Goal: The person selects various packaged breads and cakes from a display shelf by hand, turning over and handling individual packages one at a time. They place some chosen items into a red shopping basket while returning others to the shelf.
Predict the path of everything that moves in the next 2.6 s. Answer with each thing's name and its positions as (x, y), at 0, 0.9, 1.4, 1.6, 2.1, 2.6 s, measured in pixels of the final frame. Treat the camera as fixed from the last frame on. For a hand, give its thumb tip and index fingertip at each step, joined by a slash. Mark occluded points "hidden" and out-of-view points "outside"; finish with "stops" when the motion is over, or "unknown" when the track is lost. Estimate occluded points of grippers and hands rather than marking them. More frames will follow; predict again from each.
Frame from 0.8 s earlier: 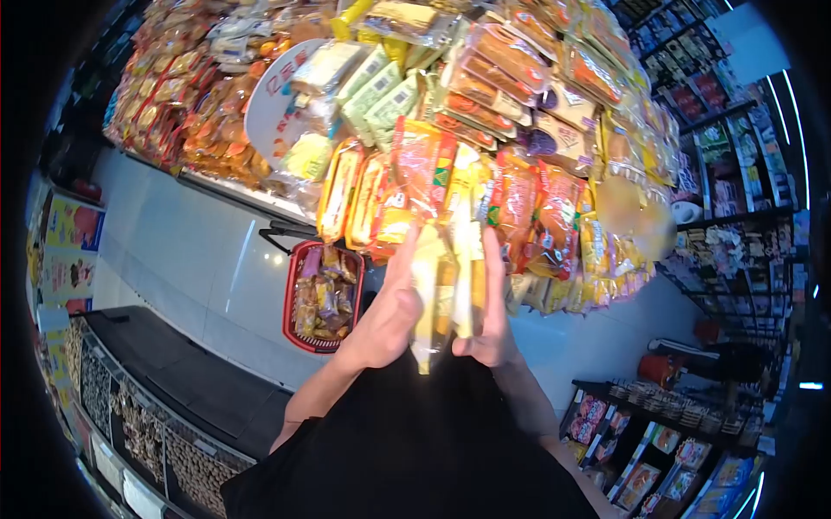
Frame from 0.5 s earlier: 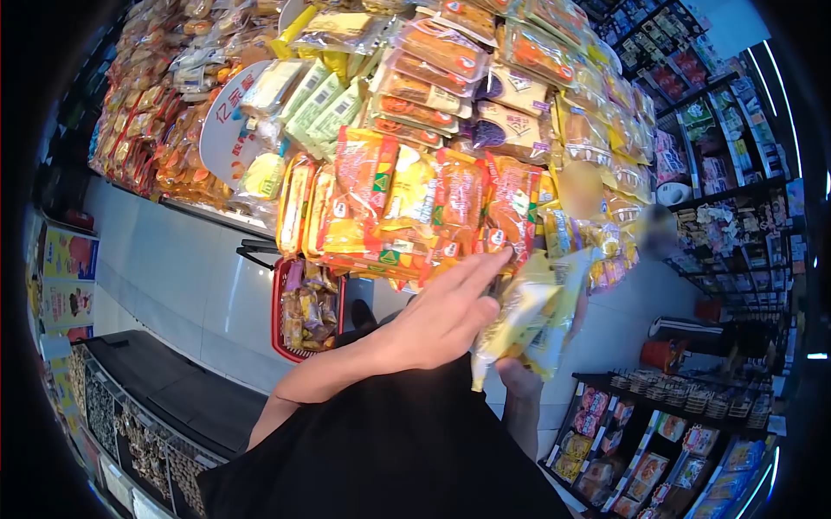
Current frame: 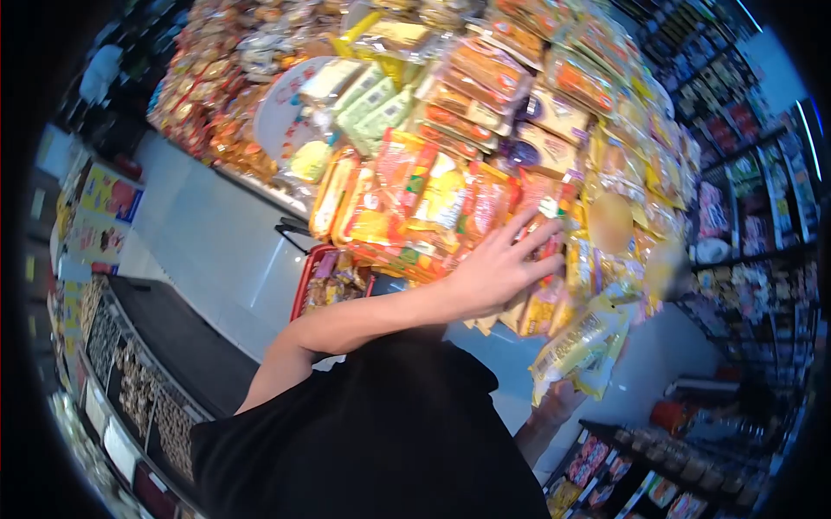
bunch of yellow cake packets: (584, 348) (487, 296) (481, 294) (478, 281) (523, 281) (505, 288)
red-orange bread packet: (541, 214) (334, 184) (334, 190) (330, 193) (314, 191) (325, 194)
left hand: (523, 273)/(558, 257) (321, 239)/(338, 224) (330, 252)/(331, 221) (329, 249)/(330, 214) (369, 252)/(349, 194) (437, 298)/(436, 219)
right hand: (566, 386)/(605, 344) (473, 348)/(474, 327) (454, 343)/(530, 270) (457, 321)/(525, 256) (500, 304)/(567, 266) (475, 318)/(546, 278)

